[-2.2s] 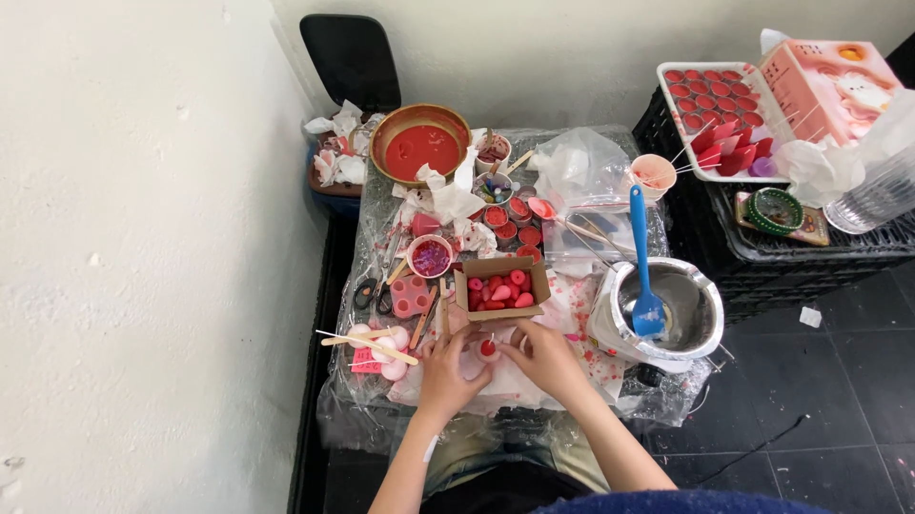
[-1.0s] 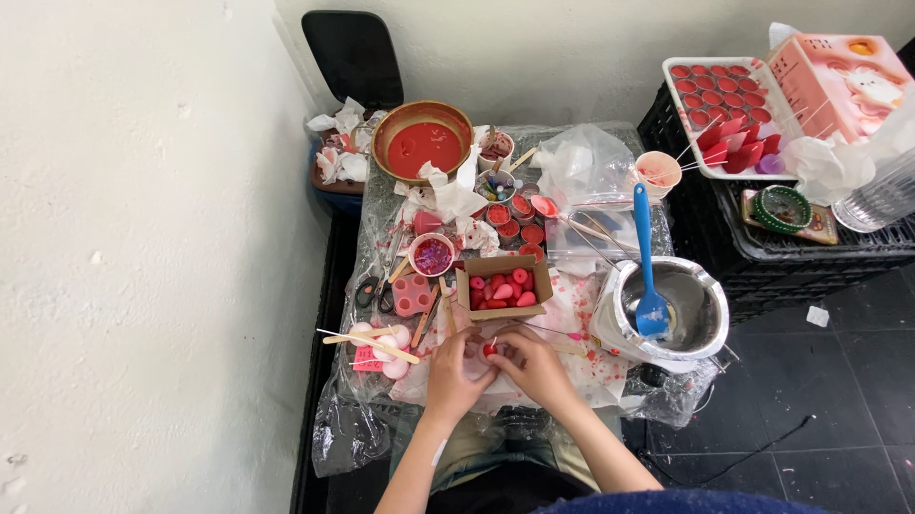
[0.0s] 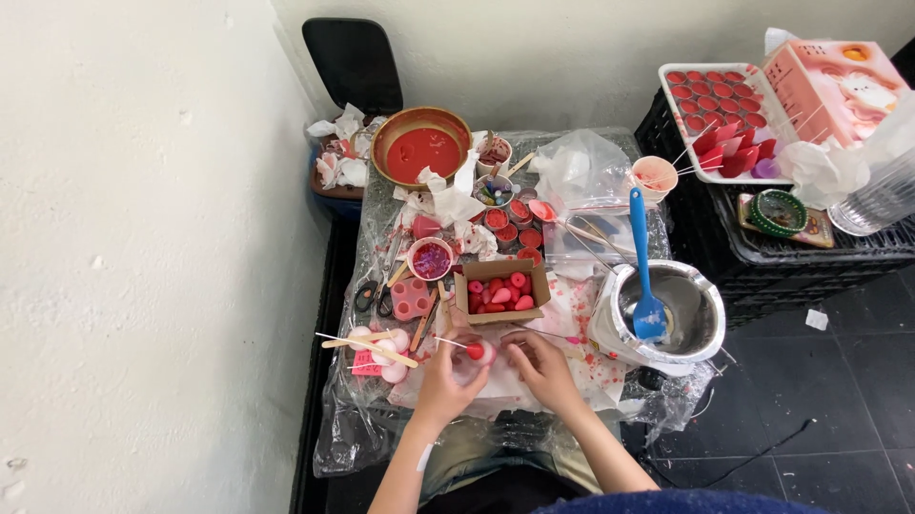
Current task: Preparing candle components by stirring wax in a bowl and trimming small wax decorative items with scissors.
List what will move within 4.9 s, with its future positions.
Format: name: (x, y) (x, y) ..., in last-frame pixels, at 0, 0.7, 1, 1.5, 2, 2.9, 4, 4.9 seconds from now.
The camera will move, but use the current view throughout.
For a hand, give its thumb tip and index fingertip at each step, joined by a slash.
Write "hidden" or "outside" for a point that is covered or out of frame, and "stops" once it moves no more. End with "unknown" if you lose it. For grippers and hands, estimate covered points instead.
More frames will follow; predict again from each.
small pink candle with red berry top: (478, 351) (481, 355) (479, 353) (478, 355) (479, 356) (475, 357) (462, 363) (463, 368)
left hand: (487, 370)/(467, 330) (482, 360)/(477, 349) (480, 360)/(474, 350) (487, 369)/(472, 339) (476, 365)/(469, 353) (484, 372)/(462, 337) (470, 377)/(473, 346) (482, 370)/(459, 325)
right hand: (510, 349)/(505, 342) (506, 356)/(503, 348) (506, 356)/(503, 347) (504, 356)/(501, 348) (487, 362)/(484, 346) (518, 358)/(513, 347) (520, 357)/(513, 350) (513, 321)/(532, 289)

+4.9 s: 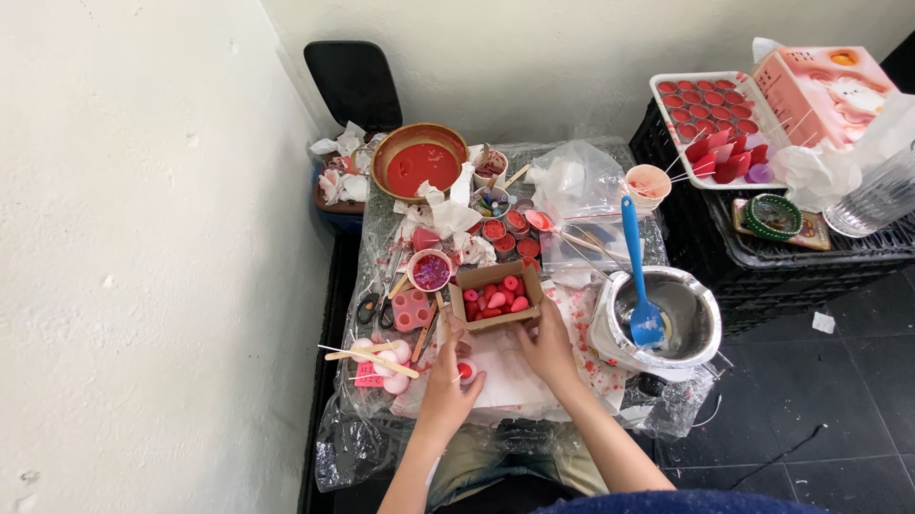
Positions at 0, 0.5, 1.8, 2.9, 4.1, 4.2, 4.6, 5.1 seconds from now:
small pink candle with red berry top: (465, 371) (464, 358) (465, 355) (458, 355) stops
black-handled scissors: (382, 296) (382, 296) (382, 296) (373, 291) (543, 366) (540, 371) (531, 372) (535, 363)
left hand: (483, 373)/(460, 329) (481, 368)/(459, 338) (480, 368)/(453, 326) (480, 369)/(453, 331) (462, 353)/(465, 341) (463, 353)/(466, 339) (462, 357)/(462, 351) (464, 358)/(461, 352)
right hand: (513, 325)/(531, 292) (524, 330)/(548, 293) (508, 328)/(485, 312) (375, 289)/(367, 279) (566, 387)/(569, 383) (569, 402)/(585, 399) (557, 391)/(551, 367) (562, 383)/(555, 352)

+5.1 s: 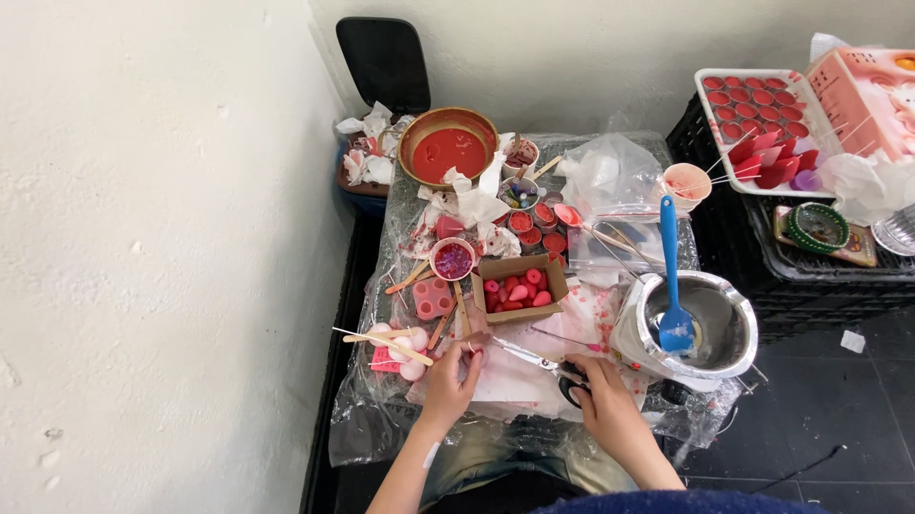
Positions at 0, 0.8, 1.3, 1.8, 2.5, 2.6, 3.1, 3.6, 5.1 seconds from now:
black-handled scissors: (552, 367) (543, 374) (526, 371) (520, 372) (519, 373) (519, 371) (524, 369) (519, 366) (517, 367)
right hand: (578, 390)/(573, 358) (557, 408)/(552, 361) (545, 398)/(529, 364) (539, 398)/(522, 367) (535, 398)/(521, 367) (535, 396)/(523, 365) (538, 396)/(526, 362) (532, 392)/(521, 361) (528, 392)/(524, 364)

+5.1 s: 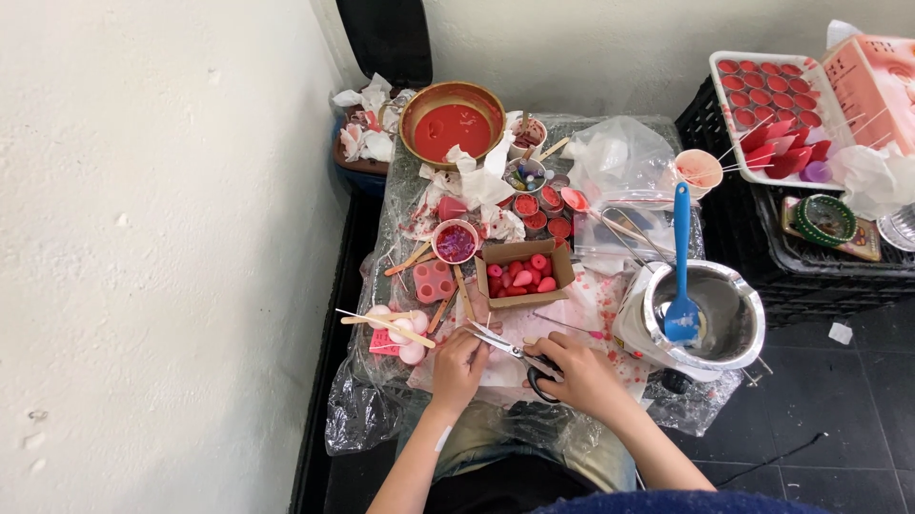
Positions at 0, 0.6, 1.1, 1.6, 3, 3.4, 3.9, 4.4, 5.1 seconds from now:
small pink candle with red berry top: (478, 347) (477, 346) (478, 346) (484, 344) (498, 346) stops
black-handled scissors: (523, 356) (520, 358) (520, 358) (540, 350) (563, 348) (563, 348) (563, 348) (547, 345) (554, 353)
left hand: (486, 344)/(489, 340) (486, 343)/(490, 339) (486, 342)/(487, 340) (495, 346)/(492, 328) (512, 365)/(484, 306) (513, 362)/(487, 306) (511, 359)/(489, 309) (510, 355)/(487, 311) (496, 343)/(494, 337)
right hand: (534, 381)/(530, 352) (530, 385)/(528, 355) (524, 385)/(527, 355) (550, 375)/(545, 347) (506, 345)/(509, 334) (529, 343)/(533, 335) (504, 347)/(516, 337) (554, 351)/(535, 334) (570, 376)/(569, 335)

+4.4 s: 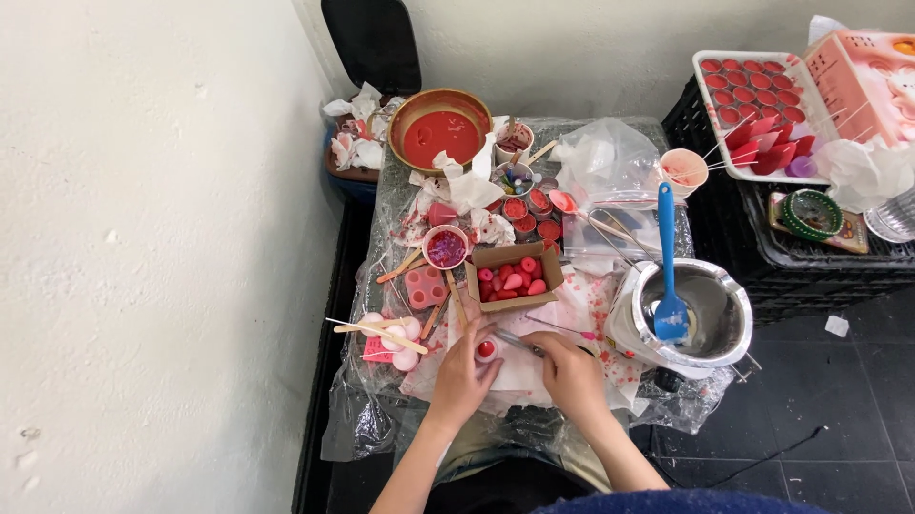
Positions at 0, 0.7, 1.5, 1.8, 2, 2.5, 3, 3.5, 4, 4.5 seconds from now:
black-handled scissors: (538, 350) (546, 357) (527, 360) (525, 361) (524, 362) (523, 369) (523, 368) (545, 355) stops
left hand: (502, 360)/(478, 316) (488, 349)/(486, 342) (488, 353)/(484, 343) (488, 354)/(485, 344) (489, 354)/(485, 346) (489, 354)/(482, 348) (487, 352)/(483, 345) (489, 353)/(483, 342) (480, 347)/(478, 345) (483, 348)/(481, 344)
right hand: (546, 355)/(526, 339) (562, 380)/(560, 338) (540, 387)/(533, 353) (540, 389)/(530, 353) (538, 390)/(529, 355) (535, 393)/(534, 367) (536, 392)/(534, 368) (561, 374)/(553, 346) stops

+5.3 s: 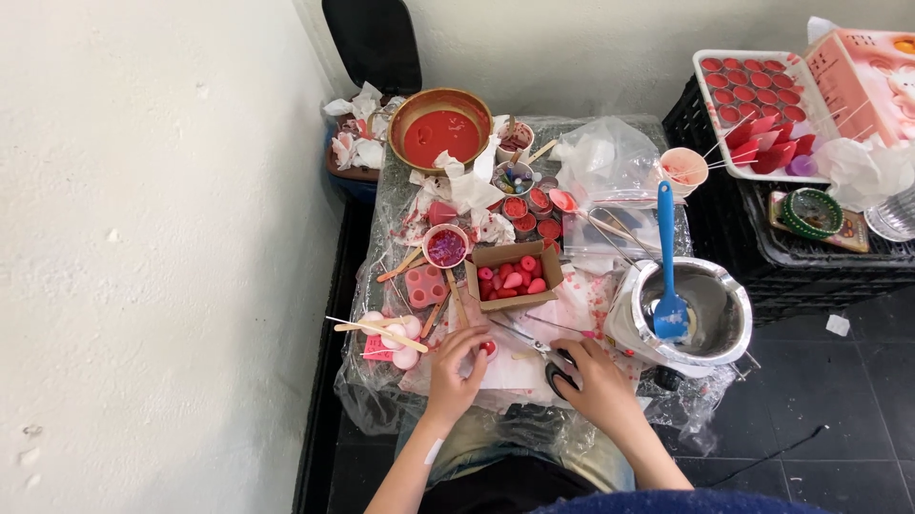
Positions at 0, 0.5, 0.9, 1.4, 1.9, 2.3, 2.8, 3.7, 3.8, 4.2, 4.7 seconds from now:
black-handled scissors: (546, 353) (535, 401) (538, 391) (537, 389) (543, 394) (543, 393) (542, 390) (555, 355) stops
left hand: (484, 352)/(488, 338) (489, 348)/(483, 338) (485, 350)/(484, 339) (486, 350)/(482, 338) (488, 350)/(482, 341) (487, 349)/(482, 340) (487, 350)/(482, 341) (484, 346)/(480, 341) (484, 346)/(481, 341) (488, 346)/(482, 340) (465, 340)/(473, 330)
right hand: (557, 381)/(556, 347) (546, 431)/(539, 402) (541, 416)/(535, 391) (539, 418)/(536, 392) (547, 423)/(546, 396) (544, 411)/(539, 392) (545, 407)/(537, 393) (565, 387)/(567, 353) (568, 384)/(567, 343) (515, 369)/(511, 342) (487, 355)/(490, 337)

